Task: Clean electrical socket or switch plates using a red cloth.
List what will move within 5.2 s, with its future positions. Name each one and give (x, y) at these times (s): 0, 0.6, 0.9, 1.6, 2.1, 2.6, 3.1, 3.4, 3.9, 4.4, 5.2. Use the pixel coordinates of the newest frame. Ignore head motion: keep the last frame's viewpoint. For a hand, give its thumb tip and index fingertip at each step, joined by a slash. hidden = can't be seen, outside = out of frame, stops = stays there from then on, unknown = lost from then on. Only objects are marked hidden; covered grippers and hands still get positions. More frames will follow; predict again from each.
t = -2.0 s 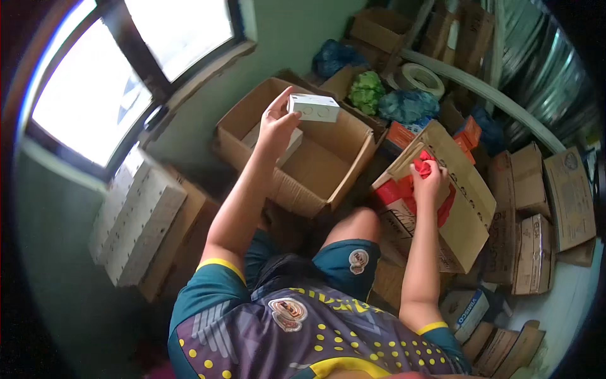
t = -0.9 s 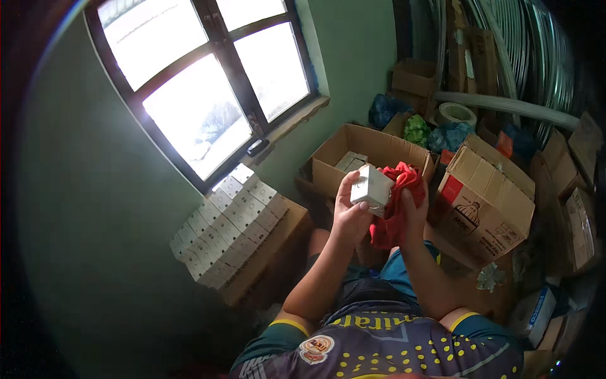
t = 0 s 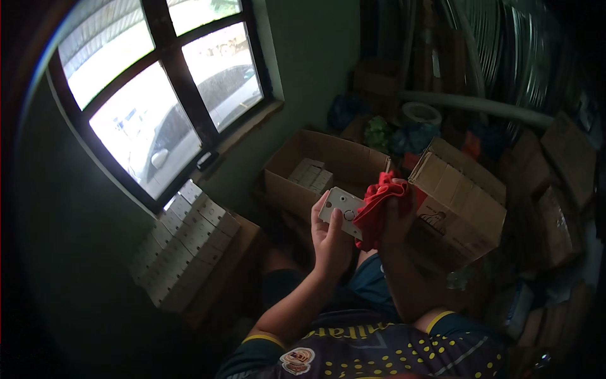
red cloth: (381, 207) (363, 212) (371, 194) (350, 203) (340, 193) (333, 202) (354, 182) (355, 192) (351, 201) (336, 206) (348, 193)
white plastic socket box: (344, 211) (331, 195) (326, 218) (305, 205) (336, 217) (339, 208) (342, 201) (335, 191) (334, 201) (328, 213) (354, 212)
left hand: (334, 211)/(332, 195) (325, 200)/(315, 186) (326, 216)/(308, 199) (316, 211)/(312, 198) (337, 220)/(335, 200) (326, 206)/(331, 207) (323, 226)/(320, 207) (319, 207)/(326, 196) (321, 203)/(321, 191) (309, 199)/(319, 190) (347, 222)/(332, 206)
right hand: (386, 198)/(396, 179) (356, 223)/(385, 191) (367, 201)/(388, 177) (349, 213)/(378, 186) (339, 203)/(342, 168) (335, 226)/(338, 184) (354, 188)/(359, 169) (354, 196)/(365, 169) (370, 213)/(368, 182) (344, 215)/(352, 180) (356, 202)/(362, 182)

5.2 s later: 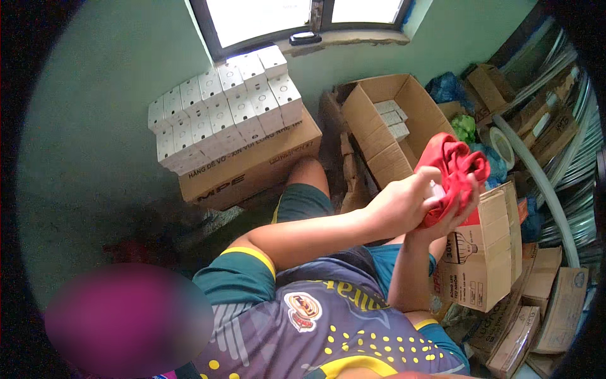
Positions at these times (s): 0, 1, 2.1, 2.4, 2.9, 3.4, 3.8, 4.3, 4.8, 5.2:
red cloth: (453, 175) (415, 211) (478, 223) stops
white plastic socket box: (435, 192) (419, 170) (150, 151) (152, 148) (160, 143) stops
left hand: (432, 200)/(432, 176) (412, 143)/(408, 128) (139, 148)/(142, 149) (143, 145)/(147, 145) (151, 141)/(151, 142) (152, 141)/(148, 140) (145, 130)/(128, 130) (395, 155)/(406, 121) (390, 134)/(386, 123) (402, 142)/(401, 132)
right hand: (458, 192)/(468, 176) (434, 181)/(433, 166) (515, 229)/(520, 232) (512, 229)/(515, 231) (514, 233)/(516, 235) (516, 232)/(521, 236) (496, 216)/(516, 209) (493, 217)/(508, 210) (493, 212)/(511, 212) (494, 218)/(511, 215)

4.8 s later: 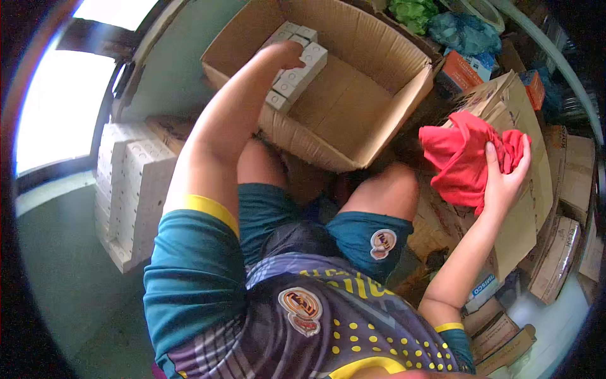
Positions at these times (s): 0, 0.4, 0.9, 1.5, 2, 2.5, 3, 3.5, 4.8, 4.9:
red cloth: (466, 159) (472, 161) (465, 159) (378, 142) (361, 233) (396, 209) (362, 233) (436, 143) (304, 256) (313, 241)
white plastic socket box: (314, 55) (315, 38) (339, 44) (217, 226) (263, 219) (261, 251) (226, 259) (241, 273) hidden hidden
left hand: (308, 63)/(300, 52) (337, 57)/(329, 46) (336, 66)/(318, 31) (233, 235)/(204, 174) (279, 233)/(253, 161) (266, 255)/(265, 195) (258, 284)/(229, 208) (217, 256)/(242, 224) (252, 241)/(289, 196) (249, 241)/(287, 201)
right hand: (491, 143)/(523, 136) (494, 150)/(524, 142) (464, 158)/(489, 127) (418, 155)/(388, 110) (348, 229)/(394, 233) (383, 238)/(407, 180) (304, 206)/(369, 206) (438, 124)/(479, 119) (300, 277)/(323, 223) (365, 280)/(321, 207)

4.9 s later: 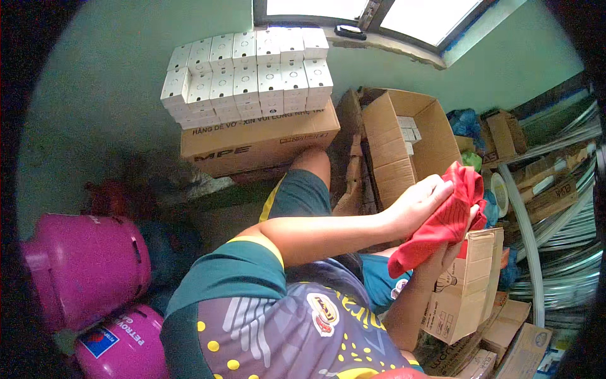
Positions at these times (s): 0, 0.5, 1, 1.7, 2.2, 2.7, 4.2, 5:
red cloth: (448, 218) (443, 220) (426, 236) (426, 232) (439, 240) (440, 234) (428, 203) (418, 205)
white plastic socket box: hidden hidden hidden (436, 195) (447, 213) (454, 211) (417, 172) (429, 165)
left hand: (450, 192)/(448, 194) (451, 178)/(448, 176) (446, 195)/(442, 187) (429, 203)/(435, 198) (438, 232)/(444, 213) (443, 220)/(447, 204) (414, 174)/(421, 167) (409, 205)/(460, 158)
right hand: (478, 233)/(474, 200) (454, 230)/(468, 209) (428, 233)/(442, 215) (449, 229)/(448, 218) (452, 232)/(441, 211) (457, 231)/(454, 214) (412, 212)/(449, 180) (422, 218)/(439, 186)

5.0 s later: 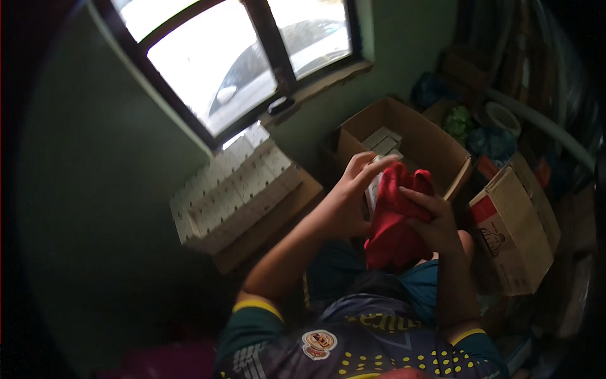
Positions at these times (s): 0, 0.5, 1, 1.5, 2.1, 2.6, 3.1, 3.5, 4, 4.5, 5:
red cloth: (396, 218) (414, 229) (537, 224) (532, 231) (530, 231) (529, 230) (526, 228) (534, 224) (536, 215) (534, 203) (519, 202)
white plastic socket box: (377, 185) (368, 220) (224, 187) (209, 206) (207, 213) (206, 211) (222, 215) stops
white plastic socket box: hidden hidden hidden hidden hidden hidden hidden hidden hidden (382, 156) (447, 180)
left hand: (387, 224)/(396, 159) (353, 247)/(368, 185) (209, 205)/(207, 171) (199, 223)/(202, 189) (198, 232)/(203, 205) (199, 230)/(203, 205) (206, 213)/(205, 188) (378, 149)/(384, 129) (406, 171)/(400, 160) (394, 163)/(391, 158) (437, 199)/(431, 172)
right hand: (408, 224)/(402, 191) (425, 207)/(423, 190) (558, 207)/(562, 206) (542, 215)/(546, 215) (540, 216)/(545, 216) (540, 215)/(544, 215) (525, 214)/(538, 207) (526, 207)/(536, 202) (527, 210)/(535, 207) (523, 200)/(533, 192) (528, 202)/(533, 191)

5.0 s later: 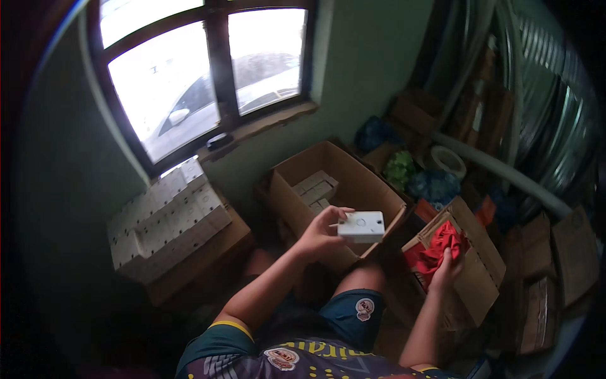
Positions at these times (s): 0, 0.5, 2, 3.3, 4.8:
red cloth: (441, 248) (363, 250) (367, 279) (372, 270) (379, 282)
white plastic socket box: (361, 226) (333, 230) (364, 242) (340, 273) (354, 258)
left hand: (349, 242)/(347, 218) (325, 238)/(339, 203) (373, 241)/(369, 226) (355, 266)/(345, 244) (339, 272)/(343, 253)
right hand: (449, 248)/(458, 239) (339, 274)/(429, 236) (351, 292)/(408, 270) (371, 261)/(383, 241) (413, 261)/(398, 246)

